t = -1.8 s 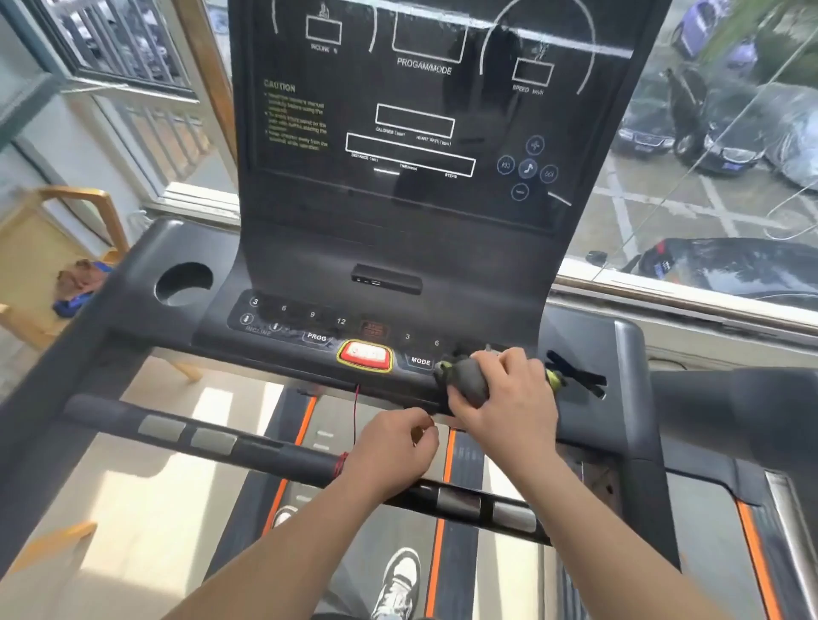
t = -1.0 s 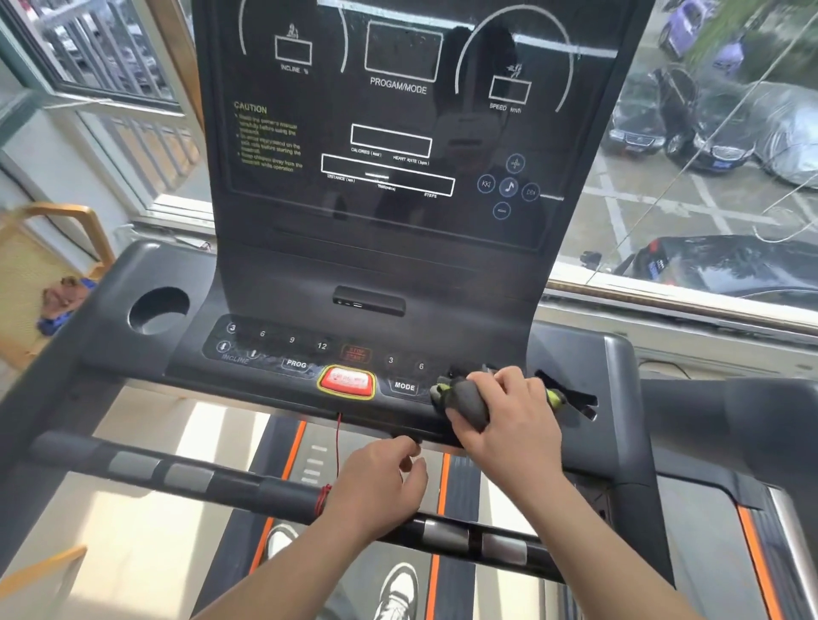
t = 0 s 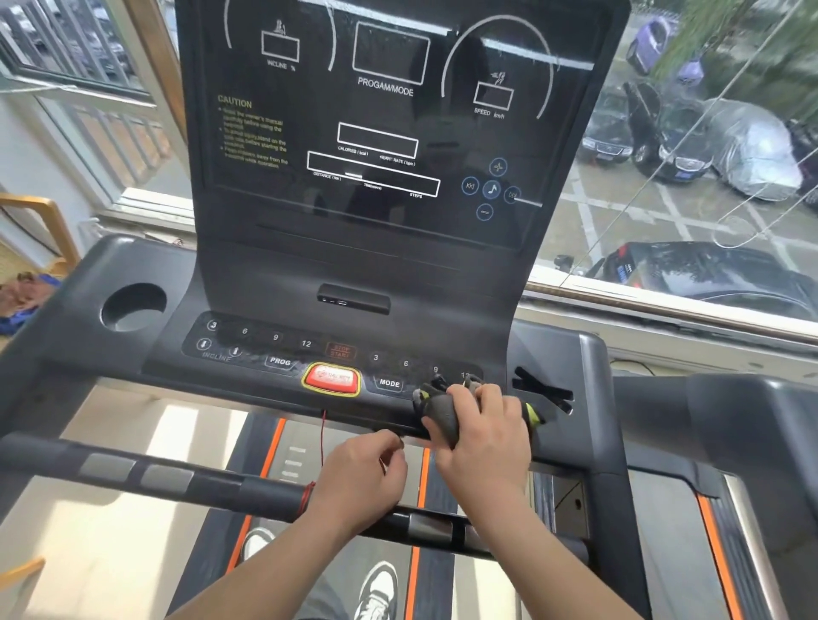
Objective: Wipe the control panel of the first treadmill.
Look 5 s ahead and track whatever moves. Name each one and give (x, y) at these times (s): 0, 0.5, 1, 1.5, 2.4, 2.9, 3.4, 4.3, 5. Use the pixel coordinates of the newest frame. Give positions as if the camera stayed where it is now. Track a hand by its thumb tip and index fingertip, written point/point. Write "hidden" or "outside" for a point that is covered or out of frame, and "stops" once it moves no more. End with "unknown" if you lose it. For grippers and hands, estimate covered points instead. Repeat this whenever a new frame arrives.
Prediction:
dark gray cleaning cloth: (454, 409) (397, 372) (439, 367) (380, 337) (180, 326) (171, 298) (199, 259) (487, 254) (264, 217)
left hand: (401, 451)/(404, 451) (392, 446)/(399, 450) (396, 445)/(403, 447) (389, 454)/(395, 465) (145, 313)/(151, 323) (135, 313)/(136, 317) (144, 288)/(148, 300) (318, 254)/(326, 262) (173, 228)/(183, 234)
right hand: (433, 423)/(456, 403) (376, 383)/(397, 365) (416, 370)/(439, 353) (353, 344)/(382, 323) (147, 364)/(185, 341) (149, 303)/(185, 286) (184, 270)/(200, 242) (469, 267)/(489, 243) (264, 255)/(266, 220)

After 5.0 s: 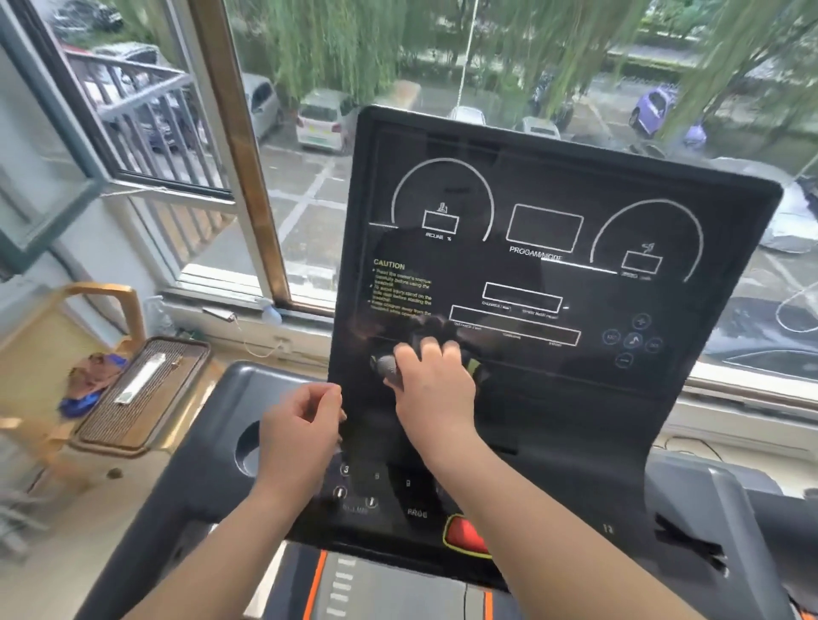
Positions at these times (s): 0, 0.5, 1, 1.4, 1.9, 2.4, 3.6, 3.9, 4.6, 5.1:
dark gray cleaning cloth: (403, 362) (363, 335) (405, 101) (515, 246) (672, 256) (728, 272) (631, 481) (645, 543) outside outside
left hand: (334, 388)/(344, 395) (395, 352)/(363, 297) (420, 130)/(383, 76) (503, 278)/(507, 230) (659, 289)/(683, 244) (716, 293)/(741, 252) (624, 502)/(647, 475) (645, 565)/(670, 530) outside/(591, 617) outside
right hand: (401, 400)/(405, 366) (373, 309)/(361, 321) (612, 218)/(627, 185) (716, 196)/(727, 166) (776, 191)/(751, 171) (815, 183)/(779, 165) (707, 418)/(662, 411) (698, 492)/(674, 499) (643, 593)/outside outside

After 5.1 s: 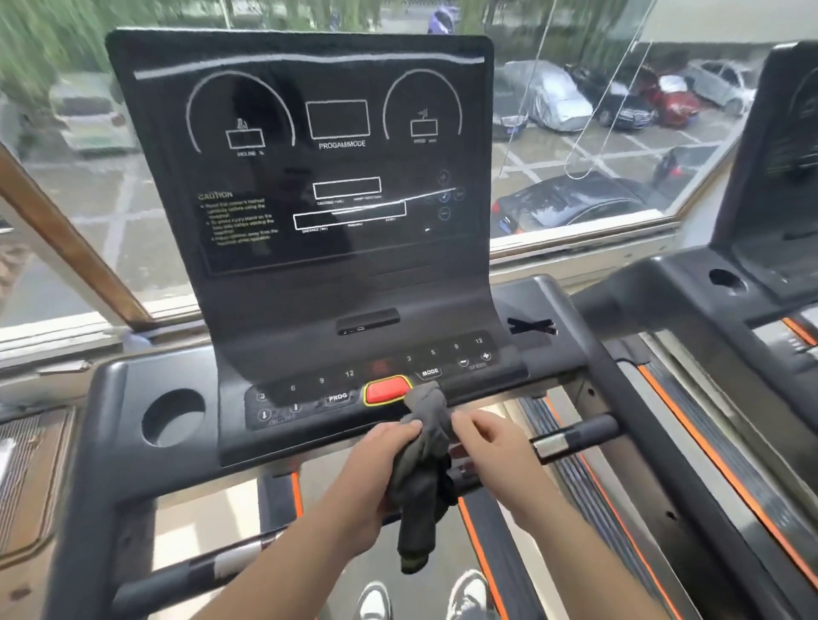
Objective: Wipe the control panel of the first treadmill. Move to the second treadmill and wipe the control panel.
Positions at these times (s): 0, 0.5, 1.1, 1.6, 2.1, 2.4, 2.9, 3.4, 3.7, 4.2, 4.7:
dark gray cleaning cloth: (423, 463) outside outside outside outside outside outside outside outside outside outside
left hand: (423, 426)/(430, 434) (784, 608)/outside outside outside outside outside outside outside outside outside outside
right hand: (457, 419)/(457, 451) (807, 606)/outside outside outside outside outside outside outside outside outside outside

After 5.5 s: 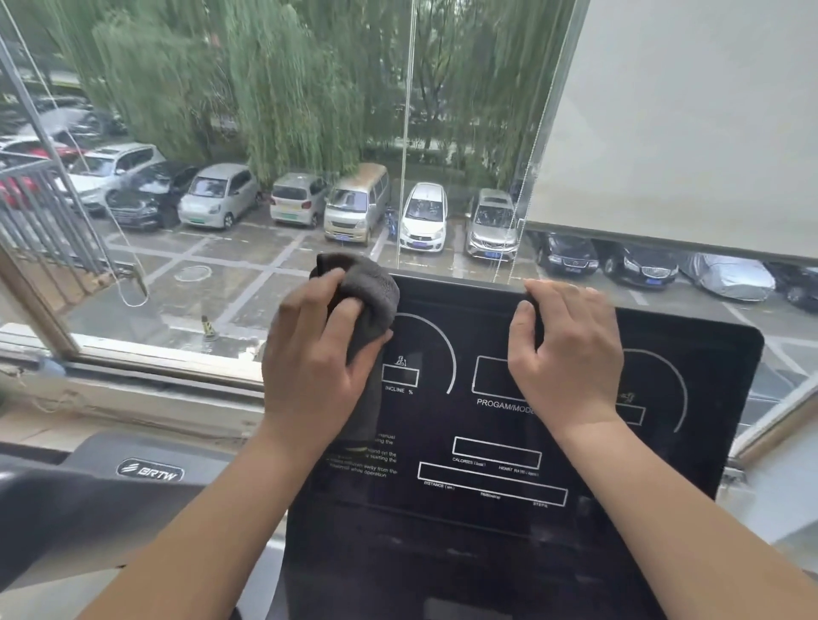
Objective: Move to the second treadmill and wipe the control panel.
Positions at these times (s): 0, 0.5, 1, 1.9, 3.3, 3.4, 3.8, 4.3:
dark gray cleaning cloth: (364, 326) (341, 322) (356, 339) (437, 333) (580, 417) (583, 367) (625, 380) (680, 356)
left hand: (378, 329)/(348, 305) (333, 329)/(323, 298) (352, 356)/(338, 313) (431, 335)/(422, 279) (562, 413)/(596, 375) (573, 369)/(587, 322) (623, 380)/(632, 327) (672, 347)/(670, 289)
right hand: (532, 304)/(535, 286) (535, 307)/(534, 287) (536, 310)/(533, 287) (534, 311)/(530, 286) (733, 325)/(694, 316) (732, 329)/(695, 313) (745, 341)/(697, 310) (756, 333)/(712, 316)

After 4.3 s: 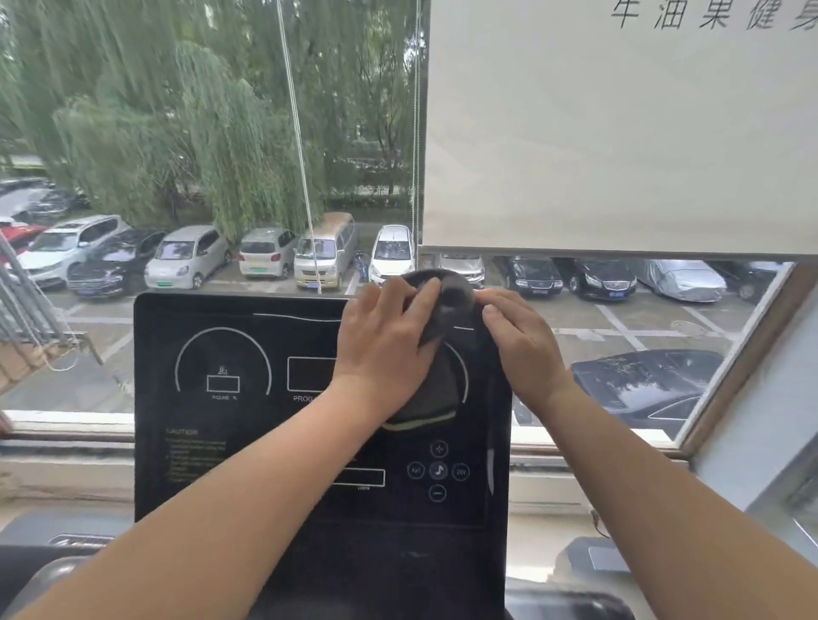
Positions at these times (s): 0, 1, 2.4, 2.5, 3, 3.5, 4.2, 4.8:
dark gray cleaning cloth: (441, 335) (474, 395) (451, 379) (440, 339) (426, 360) (475, 372) (501, 455) (506, 452)
left hand: (433, 328)/(425, 280) (482, 396)/(508, 368) (455, 358)/(483, 335) (427, 326)/(436, 286) (412, 355)/(440, 326) (468, 356)/(486, 333) (481, 443)/(506, 432) (461, 485)/(493, 427)
right hand: (490, 308)/(461, 298) (497, 300)/(467, 296) (492, 288)/(466, 299) (499, 283)/(466, 299) (506, 289)/(470, 298) (516, 283)/(473, 295) (511, 306)/(480, 296) (535, 420)/(494, 428)

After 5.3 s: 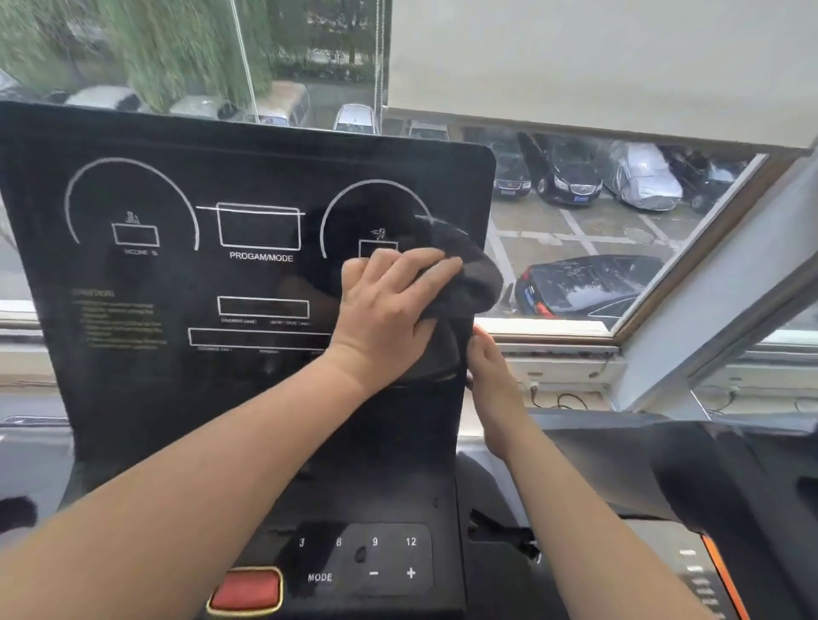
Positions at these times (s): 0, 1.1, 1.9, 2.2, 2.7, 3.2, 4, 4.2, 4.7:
dark gray cleaning cloth: (450, 288) (449, 369) (306, 366) (285, 317) (216, 297) (137, 321) (50, 348) (56, 394) (32, 306)
left hand: (423, 304)/(447, 261) (415, 392)/(443, 361) (286, 373)/(292, 333) (302, 323)/(264, 285) (18, 289)/(17, 268) (43, 286)/(109, 297) (75, 365)/(120, 368) (85, 401)/(118, 397) (55, 375)/(103, 369)
right hand: (466, 332)/(445, 323) (476, 345)/(446, 351) (392, 384)/(425, 334) (289, 417)/(312, 337) (195, 340)/(263, 272) (144, 362)/(151, 298) (82, 379)/(61, 328) (95, 423)/(71, 375) (66, 310)/(41, 258)

